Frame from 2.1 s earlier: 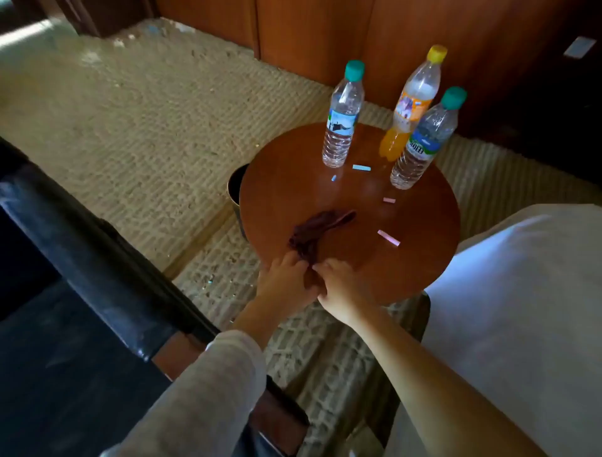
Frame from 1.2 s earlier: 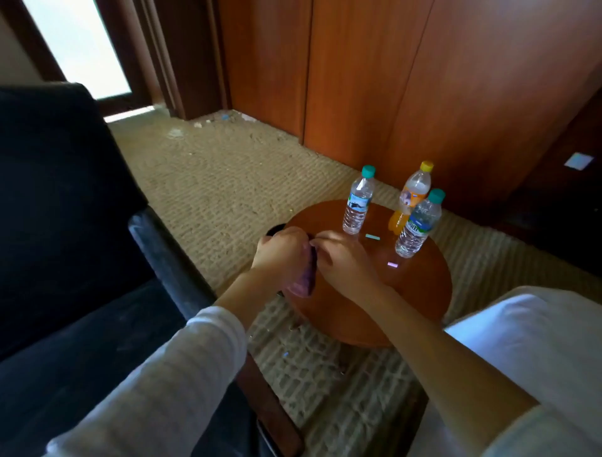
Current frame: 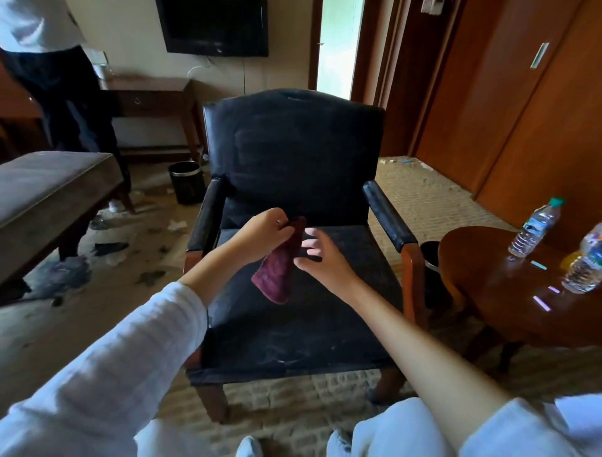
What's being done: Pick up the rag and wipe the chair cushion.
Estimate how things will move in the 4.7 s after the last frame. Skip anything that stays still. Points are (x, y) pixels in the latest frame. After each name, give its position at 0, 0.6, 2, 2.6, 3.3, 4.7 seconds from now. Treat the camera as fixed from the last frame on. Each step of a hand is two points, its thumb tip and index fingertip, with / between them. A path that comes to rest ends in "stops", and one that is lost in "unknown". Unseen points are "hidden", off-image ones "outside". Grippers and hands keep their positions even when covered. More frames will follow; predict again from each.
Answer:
maroon rag: (279, 265) (282, 289) (273, 333) (219, 347) (232, 338) (235, 346)
left hand: (290, 227)/(285, 231) (262, 255)/(258, 257) (260, 322)/(257, 324) (188, 332)/(174, 327) (200, 364)/(202, 320) (200, 367)/(199, 323)
right hand: (293, 259)/(298, 236) (288, 279)/(296, 291) (268, 325)/(267, 322) (217, 350)/(218, 345) (226, 333)/(231, 328) (237, 349)/(235, 330)

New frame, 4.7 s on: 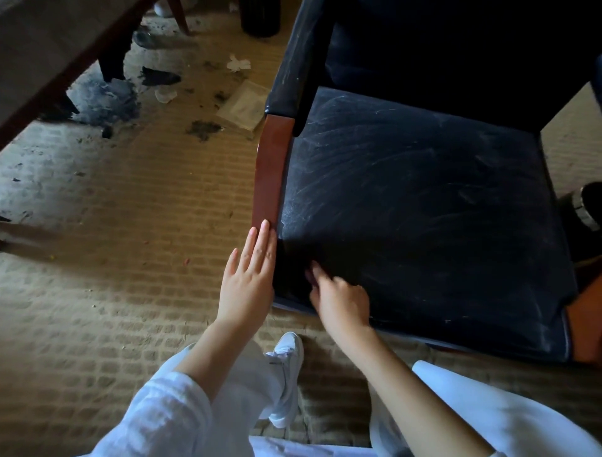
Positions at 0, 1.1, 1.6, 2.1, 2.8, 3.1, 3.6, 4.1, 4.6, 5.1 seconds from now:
maroon rag: (311, 276) (348, 294) (352, 304) (371, 314) (326, 309) (357, 309) (330, 303) (347, 301) (342, 298) (309, 281)
left hand: (262, 290)/(268, 234) (278, 339)/(281, 321) (285, 346)/(294, 304) (311, 345)/(321, 302) (281, 329)/(291, 293) (283, 333)/(295, 294) (296, 342)/(307, 301) (338, 326)/(344, 301) (315, 325)/(325, 301) (291, 320)/(291, 297)
right hand: (314, 282)/(313, 254) (349, 309)/(344, 280) (362, 316)/(348, 285) (380, 338)/(375, 296) (334, 323)/(324, 290) (362, 324)/(351, 292) (330, 324)/(329, 281) (385, 317)/(383, 297) (371, 354)/(372, 309) (378, 345)/(382, 306)

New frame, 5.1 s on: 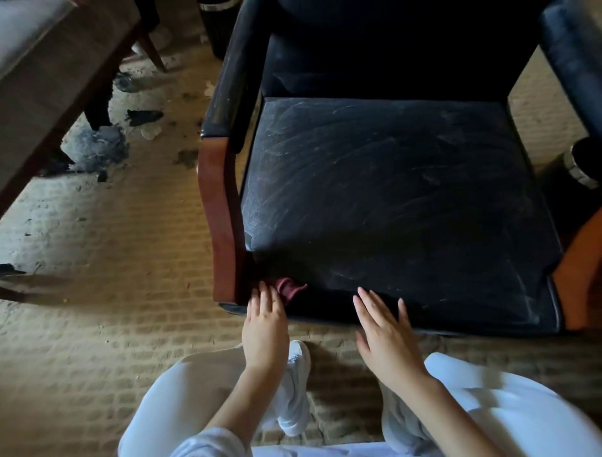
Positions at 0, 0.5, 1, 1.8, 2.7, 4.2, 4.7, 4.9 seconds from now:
maroon rag: (282, 288) (303, 281) (368, 300) (366, 294) (431, 313) (534, 320) (521, 314) (509, 318)
left hand: (267, 329)/(268, 306) (288, 319)/(287, 294) (346, 326)/(353, 302) (345, 329)/(352, 293) (410, 353)/(423, 322) (412, 352)/(421, 328) (417, 350)/(419, 330) (411, 350)/(421, 328)
right hand: (360, 342)/(358, 302) (364, 345)/(359, 303) (406, 354)/(399, 312) (456, 339)/(449, 315) (420, 341)/(437, 316) (537, 328)/(548, 308) (529, 316)/(535, 295) (510, 316)/(521, 295)

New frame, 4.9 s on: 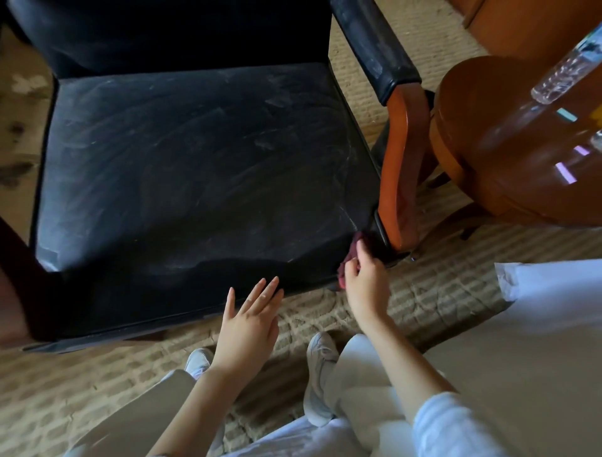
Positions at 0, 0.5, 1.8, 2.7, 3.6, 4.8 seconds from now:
maroon rag: (351, 259) (370, 249) (358, 246) (254, 278) (306, 245) (230, 277)
left hand: (272, 319)/(279, 294) (269, 323)/(278, 294) (263, 303)/(272, 288) (236, 288)/(237, 269) (225, 289)/(232, 269) (214, 284)/(220, 282)
right hand: (350, 257)/(357, 235) (372, 249)/(374, 231) (360, 243)/(355, 223) (265, 294)/(251, 268) (311, 250)/(297, 229) (235, 285)/(223, 260)

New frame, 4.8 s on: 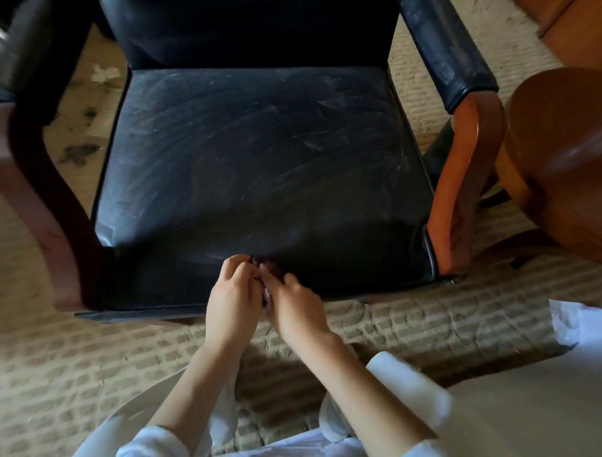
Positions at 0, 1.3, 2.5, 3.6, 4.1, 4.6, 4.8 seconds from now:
maroon rag: (266, 274) (297, 265) (169, 258) (283, 250) (151, 238) (291, 246) (159, 227)
left hand: (251, 279)/(256, 278) (290, 299)/(285, 260) (158, 285)/(137, 259) (264, 276)/(262, 247) (148, 271)/(125, 246) (266, 266)/(274, 236) (162, 260)/(141, 227)
right hand: (270, 283)/(261, 256) (334, 244)/(327, 235) (321, 272)/(319, 252) (321, 271)/(317, 247) (325, 265)/(321, 241) stops

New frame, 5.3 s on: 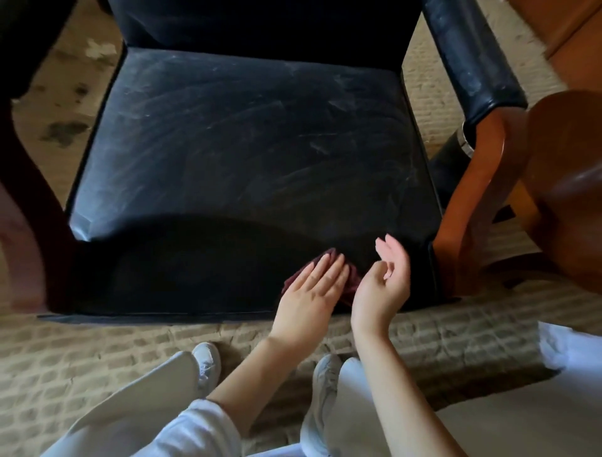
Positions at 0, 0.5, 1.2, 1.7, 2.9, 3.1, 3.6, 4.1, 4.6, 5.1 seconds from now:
maroon rag: (327, 275) (308, 244) (348, 268) (306, 229) (346, 228) (417, 232) (295, 238) (376, 217) (409, 217) (287, 222)
left hand: (320, 307)/(340, 270) (277, 264)/(290, 233) (321, 268)/(355, 237) (286, 259)/(300, 226) (264, 258)/(278, 226) (265, 261)/(278, 229) (259, 256)/(273, 232) (265, 253)/(274, 232) (259, 257)/(270, 242) (259, 256)/(269, 245)
right hand: (382, 268)/(386, 237) (388, 267)/(384, 240) (390, 262)/(377, 241) (309, 248)/(309, 235) (348, 260)/(342, 231) (397, 241)/(415, 230) (284, 258)/(286, 235) (370, 228)/(380, 209) (407, 221)/(416, 209) (287, 248)/(287, 217)

